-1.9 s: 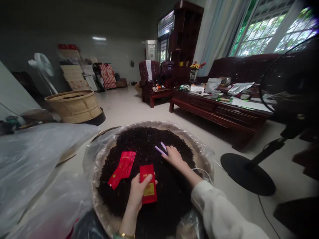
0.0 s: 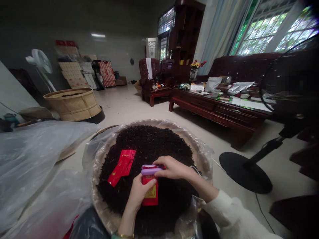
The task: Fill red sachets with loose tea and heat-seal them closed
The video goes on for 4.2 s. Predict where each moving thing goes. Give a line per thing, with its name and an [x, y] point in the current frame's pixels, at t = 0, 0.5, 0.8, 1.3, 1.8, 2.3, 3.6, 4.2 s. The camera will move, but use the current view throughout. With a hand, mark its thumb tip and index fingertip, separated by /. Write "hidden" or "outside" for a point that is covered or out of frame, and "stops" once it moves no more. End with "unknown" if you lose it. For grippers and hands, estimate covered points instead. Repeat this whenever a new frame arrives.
purple heat sealer: [152, 170] [153, 169] [153, 169] [152, 169] [152, 169] [152, 165] [159, 165] [157, 158]
red sachet with gold label: [150, 187] [150, 188] [150, 190] [150, 190] [150, 190] [148, 189] [69, 206] hidden
left hand: [157, 179]/[153, 173] [154, 175]/[151, 168] [147, 168]/[149, 167] [147, 168]/[149, 167] [147, 168]/[148, 167] [154, 176]/[150, 171] [124, 170]/[122, 165] [114, 166]/[118, 164]
right hand: [154, 176]/[151, 167] [153, 173]/[152, 171] [153, 173]/[152, 172] [153, 174]/[152, 171] [152, 173]/[152, 171] [153, 169]/[150, 162] [119, 165]/[116, 166] [161, 163]/[160, 154]

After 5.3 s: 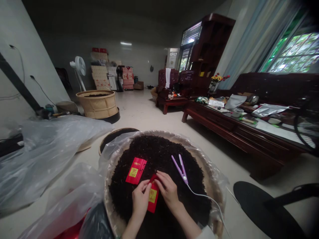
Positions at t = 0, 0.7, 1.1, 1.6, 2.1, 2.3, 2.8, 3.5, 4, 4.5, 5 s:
red sachet with gold label: [153, 195] [149, 197] [155, 194] [155, 196] [141, 194] [135, 188] [135, 185] [136, 184] [137, 184] [140, 183] [142, 183]
left hand: [151, 183]/[151, 181] [153, 184]/[154, 184] [152, 186]/[153, 190] [151, 201]/[154, 184] [139, 197]/[141, 184] [137, 190]/[132, 180] [138, 187]/[131, 179] [140, 187]/[132, 178] [141, 187]/[133, 178] [144, 186]/[136, 177] [145, 186]/[137, 178]
right hand: [158, 180]/[154, 174] [156, 187]/[154, 189] [153, 201]/[153, 201] [155, 189]/[147, 195] [151, 177]/[143, 190] [146, 178]/[147, 168] [140, 195]/[139, 174] [144, 196]/[142, 182] [151, 185]/[148, 179] [166, 164]/[158, 166] [167, 163]/[159, 162]

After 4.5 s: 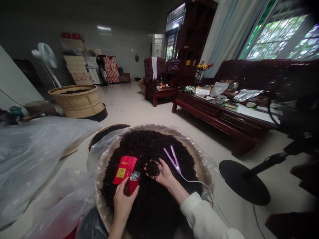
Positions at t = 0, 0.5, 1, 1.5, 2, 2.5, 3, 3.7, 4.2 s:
red sachet with gold label: [133, 183] [135, 183] [134, 183] [132, 184] [129, 179] [130, 177] [133, 180] [139, 179] [146, 174]
left hand: [137, 185]/[128, 177] [139, 185]/[130, 177] [138, 185]/[130, 177] [135, 185]/[128, 178] [133, 180]/[125, 174] [136, 179]/[127, 172] [139, 182]/[128, 173] [144, 180]/[134, 172] [149, 175]/[142, 166]
right hand: [158, 159]/[150, 161] [159, 157]/[151, 158] [143, 148]/[142, 145] [139, 144]/[140, 133] [141, 154]/[140, 140] [147, 180]/[141, 165] [152, 177]/[146, 171] [164, 157]/[158, 157] [165, 150]/[159, 151]

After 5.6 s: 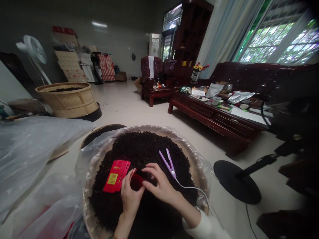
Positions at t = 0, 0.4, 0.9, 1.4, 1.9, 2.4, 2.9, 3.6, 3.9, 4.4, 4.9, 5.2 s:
red sachet with gold label: [137, 181] [137, 183] [141, 183] [139, 181] [138, 184] [141, 181] [143, 184] [142, 196] [142, 194] [142, 193] [144, 199] [143, 198]
left hand: [141, 180]/[133, 170] [141, 181]/[132, 171] [142, 183]/[135, 173] [143, 183]/[134, 173] [143, 184]/[132, 173] [143, 185]/[136, 175] [146, 187]/[137, 175] [144, 182]/[144, 182] [143, 181]/[141, 182] [147, 188]/[143, 185] [150, 204]/[148, 192] [150, 203]/[147, 192]
right hand: [145, 180]/[142, 170] [146, 174]/[144, 173] [141, 177]/[139, 178] [138, 183]/[138, 182] [142, 182]/[141, 175] [146, 176]/[149, 180] [147, 176]/[147, 180] [146, 178]/[144, 175] [145, 180]/[145, 175] [144, 186]/[143, 181] [146, 204]/[150, 200] [146, 203]/[150, 197]

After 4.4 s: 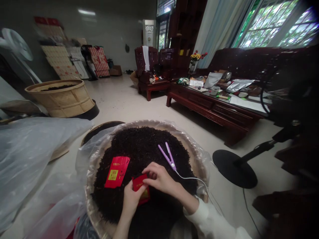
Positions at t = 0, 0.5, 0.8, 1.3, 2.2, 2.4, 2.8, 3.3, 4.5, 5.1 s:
purple heat sealer: [168, 157] [168, 157] [168, 157] [168, 157] [164, 152] [156, 155] [142, 177] stops
red sachet with gold label: [142, 189] [144, 193] [143, 193] [145, 191] [138, 190] [138, 191] [140, 196] [140, 198] stops
left hand: [147, 183]/[143, 180] [150, 198]/[148, 186] [150, 196]/[147, 186] [152, 195]/[148, 190] [145, 184]/[142, 178] [145, 186]/[143, 180] [150, 191]/[147, 186] [135, 177]/[138, 175] [146, 187]/[145, 181] [135, 177]/[139, 174]
right hand: [144, 181]/[142, 176] [146, 198]/[151, 194] [146, 198]/[150, 191] [137, 193]/[142, 178] [164, 156]/[168, 148] [158, 161]/[155, 152] [145, 180]/[142, 178] [146, 183]/[141, 178] [142, 181]/[144, 182] [142, 182]/[140, 180]

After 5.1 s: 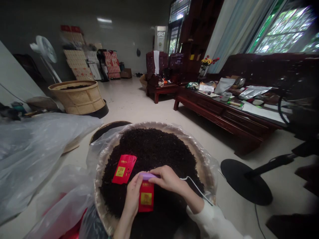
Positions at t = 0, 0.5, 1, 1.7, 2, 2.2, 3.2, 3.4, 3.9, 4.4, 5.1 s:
purple heat sealer: [150, 177] [150, 177] [163, 163] [169, 170] stops
red sachet with gold label: [146, 196] [146, 198] [142, 193] [143, 197] [136, 179] [57, 238] hidden hidden hidden hidden hidden
red sachet with gold label: [123, 169] [123, 169] [123, 169] [123, 169] [123, 169] [123, 169] [131, 172] [134, 181] [138, 187] [141, 183] [144, 184]
left hand: [143, 175]/[147, 173] [147, 181]/[147, 176] [148, 186]/[146, 181] [143, 178]/[144, 183] [127, 176]/[129, 173] [126, 173]/[124, 170] [128, 170]/[127, 171] [133, 174]/[131, 176] [138, 178]/[134, 180] [139, 178]/[140, 179] [143, 188]/[142, 175]
right hand: [149, 181]/[147, 178] [149, 181]/[150, 182] [162, 166]/[163, 158] [146, 181]/[148, 183] [144, 168]/[145, 171] [125, 182]/[121, 172] [145, 170]/[143, 157] [140, 171]/[136, 158] [141, 175]/[141, 173] [141, 186]/[143, 188] [141, 181]/[139, 190]

